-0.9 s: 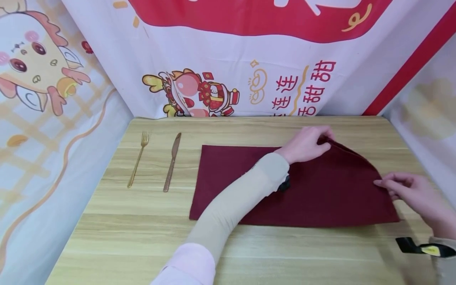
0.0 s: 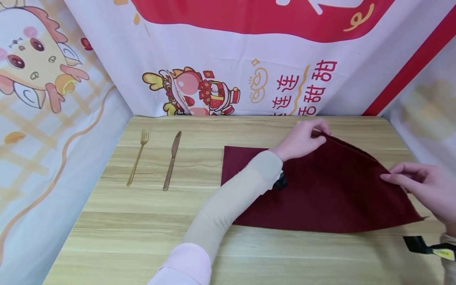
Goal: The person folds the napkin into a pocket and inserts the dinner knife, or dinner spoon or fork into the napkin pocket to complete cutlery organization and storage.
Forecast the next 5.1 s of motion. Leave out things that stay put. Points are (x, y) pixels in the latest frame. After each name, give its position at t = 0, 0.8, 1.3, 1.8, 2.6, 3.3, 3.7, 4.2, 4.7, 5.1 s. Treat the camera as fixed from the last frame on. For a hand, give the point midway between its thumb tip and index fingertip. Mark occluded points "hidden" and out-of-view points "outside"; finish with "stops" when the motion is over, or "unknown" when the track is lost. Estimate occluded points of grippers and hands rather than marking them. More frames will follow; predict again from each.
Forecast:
dark red cloth napkin: (318, 187) (297, 181) (276, 179) (264, 176) (260, 174) (260, 175) (261, 180) stops
left hand: (323, 136) (288, 123) (262, 120) (237, 127) (217, 148) (217, 148) (218, 149) (217, 146) (217, 146) (218, 149)
right hand: (379, 178) (353, 190) (312, 189) (277, 190) (237, 199) (226, 206) (218, 218) (252, 158) (277, 123) (274, 141)

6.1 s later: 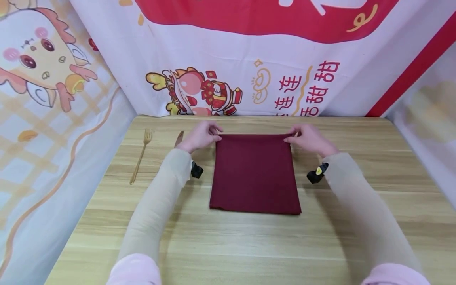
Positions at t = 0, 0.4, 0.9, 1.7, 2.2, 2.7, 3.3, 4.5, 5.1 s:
left hand: (219, 134) (216, 129) (222, 142) (221, 186) (216, 198) (214, 197) (218, 195) (217, 127) (216, 134)
right hand: (283, 139) (276, 129) (277, 138) (287, 173) (288, 197) (289, 198) (289, 195) (288, 187) (290, 191)

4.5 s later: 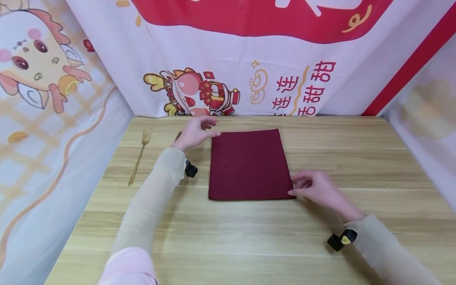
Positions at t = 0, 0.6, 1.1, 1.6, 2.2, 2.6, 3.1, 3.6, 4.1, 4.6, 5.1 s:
left hand: (215, 127) (214, 135) (214, 137) (212, 139) (211, 148) (210, 158) (207, 171) (207, 181) (206, 190) (206, 194) (215, 173)
right hand: (286, 186) (288, 190) (287, 190) (292, 184) (302, 169) (302, 159) (295, 147) (286, 136) (276, 127) (270, 124) (276, 129)

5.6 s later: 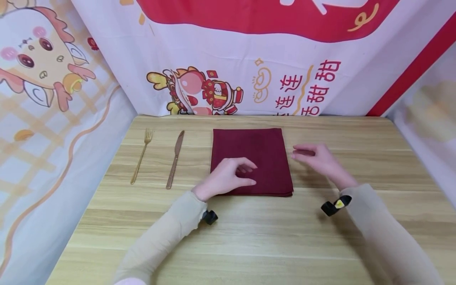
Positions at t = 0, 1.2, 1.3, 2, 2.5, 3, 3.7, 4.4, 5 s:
dark red cloth napkin: (251, 157) (249, 160) (249, 161) (249, 160) (249, 160) (249, 160) (252, 161) (253, 163) (254, 167)
left hand: (252, 175) (281, 189) (281, 189) (281, 187) (281, 187) (279, 184) (281, 180) (275, 171) (259, 160)
right hand: (289, 151) (294, 187) (293, 189) (286, 187) (284, 185) (283, 184) (289, 188) stops

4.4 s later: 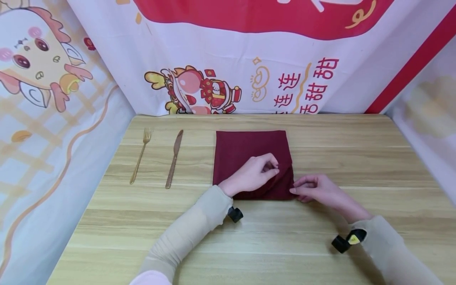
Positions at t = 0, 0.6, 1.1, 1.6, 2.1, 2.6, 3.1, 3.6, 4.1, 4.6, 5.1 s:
left hand: (274, 169) (258, 159) (243, 150) (232, 141) (226, 132) (219, 128) (217, 132) (216, 135) (211, 143) (212, 163) (210, 186)
right hand: (289, 188) (288, 188) (288, 188) (288, 188) (288, 189) (290, 190) (291, 191) (299, 177) (295, 160) (287, 146) (282, 129)

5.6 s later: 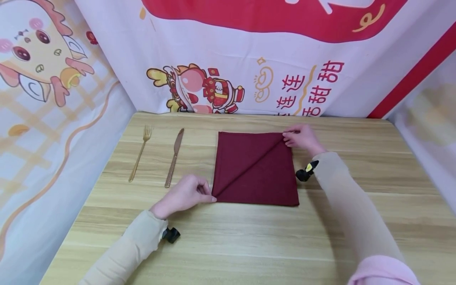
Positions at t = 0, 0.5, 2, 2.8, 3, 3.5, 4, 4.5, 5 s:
left hand: (210, 200) (208, 203) (208, 134) (214, 131) (218, 135) stops
right hand: (280, 133) (280, 135) (269, 135) (221, 188) (213, 196) (207, 202) (207, 200) (208, 197) (212, 195)

